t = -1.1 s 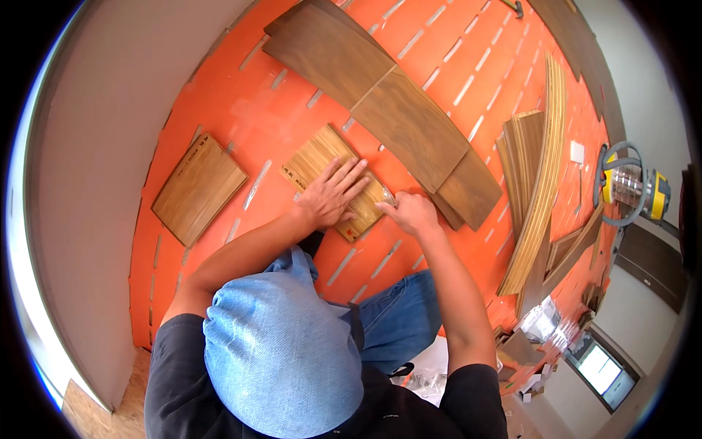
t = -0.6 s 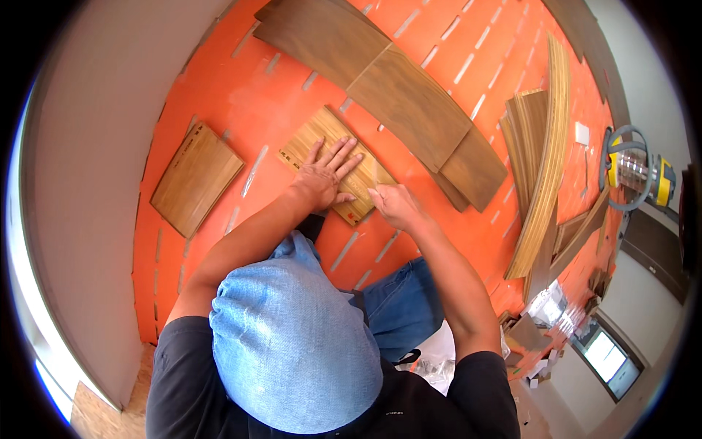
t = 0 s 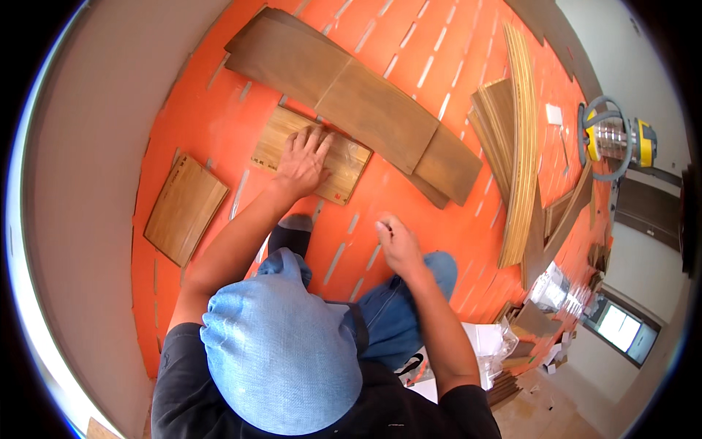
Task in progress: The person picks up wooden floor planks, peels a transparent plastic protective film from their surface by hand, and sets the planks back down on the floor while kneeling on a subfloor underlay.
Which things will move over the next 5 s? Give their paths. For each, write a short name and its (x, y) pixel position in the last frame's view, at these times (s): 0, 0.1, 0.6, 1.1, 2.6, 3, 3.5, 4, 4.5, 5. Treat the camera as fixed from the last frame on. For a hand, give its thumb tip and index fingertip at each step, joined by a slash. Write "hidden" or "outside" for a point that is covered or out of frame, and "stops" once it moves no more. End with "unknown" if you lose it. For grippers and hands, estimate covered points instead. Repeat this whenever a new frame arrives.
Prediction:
short light wooden board: (311, 156) (312, 156) (306, 179) (302, 179) (308, 181) (309, 180) (316, 181) (313, 178) (313, 181) (307, 182)
transparent plastic film: (314, 156) (314, 156) (310, 179) (305, 179) (310, 181) (307, 182) (314, 184) (314, 183) (313, 185) (307, 179)
left hand: (329, 172)/(326, 135) (325, 169)/(323, 132) (325, 196)/(321, 158) (325, 197)/(320, 159) (319, 201)/(310, 155) (315, 202)/(308, 156) (322, 205)/(334, 193) (328, 198)/(324, 196) (324, 206)/(321, 199) (329, 204)/(326, 198)
right hand: (377, 225)/(381, 221) (365, 209)/(372, 202) (344, 179)/(354, 173) (345, 173)/(352, 168) (325, 195)/(333, 205) (315, 202)/(326, 214) (334, 216)/(339, 211) (341, 212)/(341, 204) (354, 203)/(358, 208) (341, 164)/(345, 159)

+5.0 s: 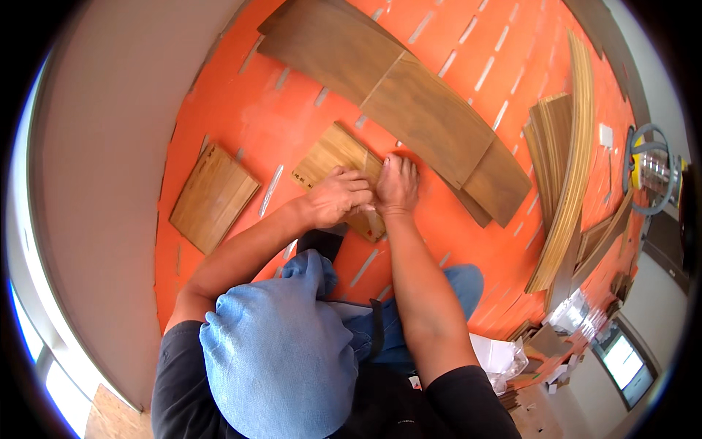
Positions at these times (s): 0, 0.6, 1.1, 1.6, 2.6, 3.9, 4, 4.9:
short light wooden board: (347, 179) (344, 178) (345, 179) (347, 178) (354, 178) (351, 177) (352, 176) (237, 164)
transparent plastic film: (347, 181) (352, 189) (338, 191) (316, 188) (314, 185) (204, 210) (199, 211) (171, 241)
left hand: (367, 210)/(366, 204) (341, 220)/(340, 216) (317, 216)/(316, 214) (264, 181)/(274, 187) (326, 165)/(316, 182) (182, 239)/(196, 231) (177, 235)/(189, 224) (141, 191)/(160, 170)
right hand: (386, 163)/(390, 159) (389, 163)/(392, 157) (390, 163)/(392, 157) (390, 164)/(392, 158) (352, 145)/(358, 135) (359, 160)/(372, 140) (366, 165)/(381, 145) (222, 221)/(215, 212)

